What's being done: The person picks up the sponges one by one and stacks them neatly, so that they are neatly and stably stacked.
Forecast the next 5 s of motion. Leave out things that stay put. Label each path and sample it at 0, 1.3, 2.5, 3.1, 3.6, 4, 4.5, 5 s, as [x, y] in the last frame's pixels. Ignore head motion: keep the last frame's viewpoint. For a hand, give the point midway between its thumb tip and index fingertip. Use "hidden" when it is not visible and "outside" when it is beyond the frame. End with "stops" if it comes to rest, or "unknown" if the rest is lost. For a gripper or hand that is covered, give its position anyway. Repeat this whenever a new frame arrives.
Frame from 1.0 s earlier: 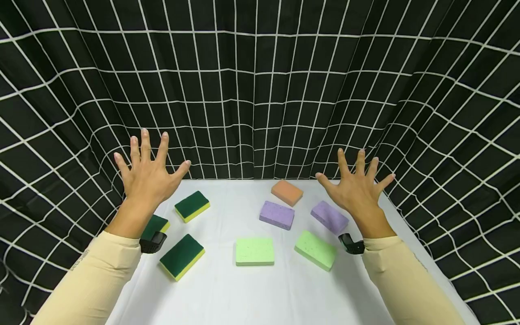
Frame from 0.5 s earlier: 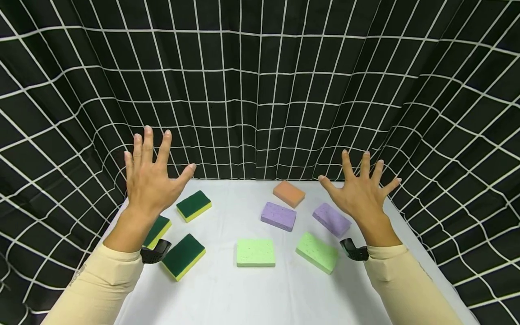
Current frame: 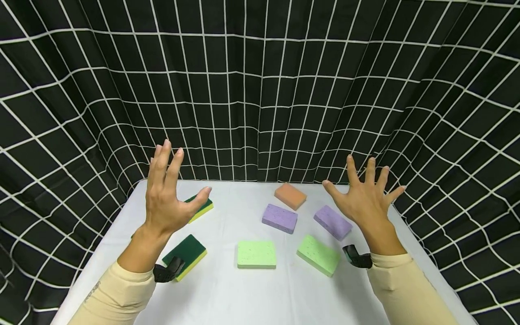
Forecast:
left hand: [200, 169] [239, 229] [248, 250] stops

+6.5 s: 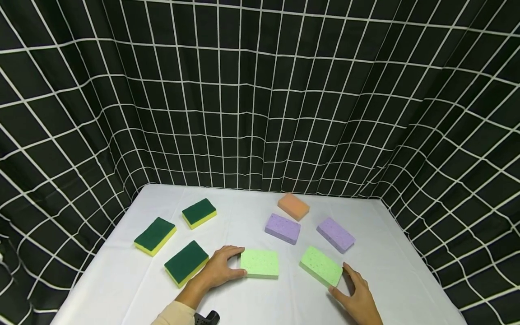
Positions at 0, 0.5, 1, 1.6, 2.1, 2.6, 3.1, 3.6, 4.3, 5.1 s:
light green sponge: [321, 266] [321, 267] [321, 268] [326, 254] [321, 247] [308, 243] [293, 242] [278, 245] [265, 254] [263, 258]
right hand: [342, 276] [341, 276] [341, 275] [347, 263] [344, 254] [331, 248] [316, 246] [299, 248] [285, 255] [281, 260]

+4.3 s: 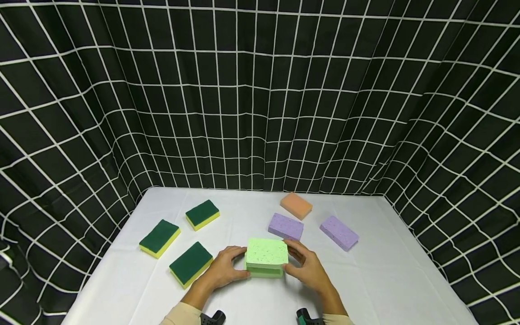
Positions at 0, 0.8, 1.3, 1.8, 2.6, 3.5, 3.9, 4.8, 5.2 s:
right hand: [287, 254] [284, 259] [284, 260] [284, 260] [283, 261] [283, 261] [288, 258] [344, 227] [356, 221]

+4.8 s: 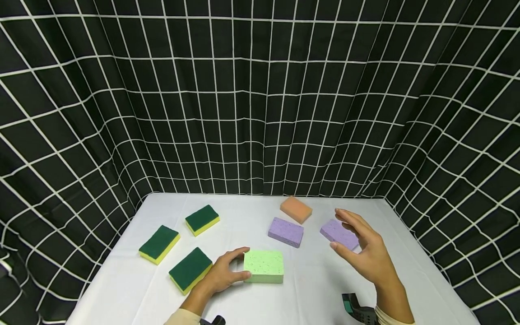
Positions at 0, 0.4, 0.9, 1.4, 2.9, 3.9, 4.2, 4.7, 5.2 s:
purple sponge: [339, 235] [339, 235] [339, 235] [339, 235] [340, 236] [354, 235] [356, 231] [356, 229] [353, 228]
right hand: [342, 230] [353, 224] [377, 214] [374, 219] [358, 244] [375, 243] stops

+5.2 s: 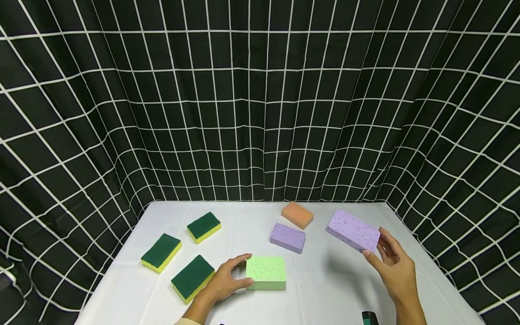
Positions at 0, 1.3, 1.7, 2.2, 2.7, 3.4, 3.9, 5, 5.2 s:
purple sponge: [353, 231] [326, 239] [311, 244] [298, 249] [281, 254] [268, 261] [267, 264] stops
right hand: [377, 241] [352, 250] [339, 252] [325, 253] [304, 255] [290, 261] [289, 262] stops

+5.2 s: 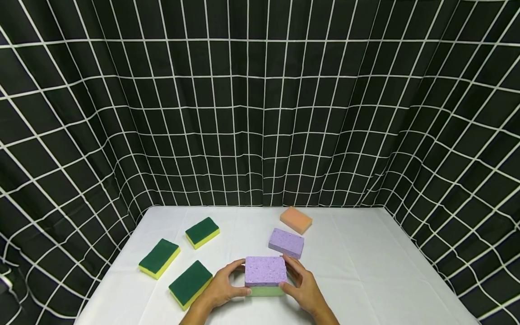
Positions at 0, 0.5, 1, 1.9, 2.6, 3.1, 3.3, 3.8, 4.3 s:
right hand: [287, 270] [287, 270] [287, 270] [294, 264] [333, 223] [338, 209] [335, 210] [323, 220] [316, 230]

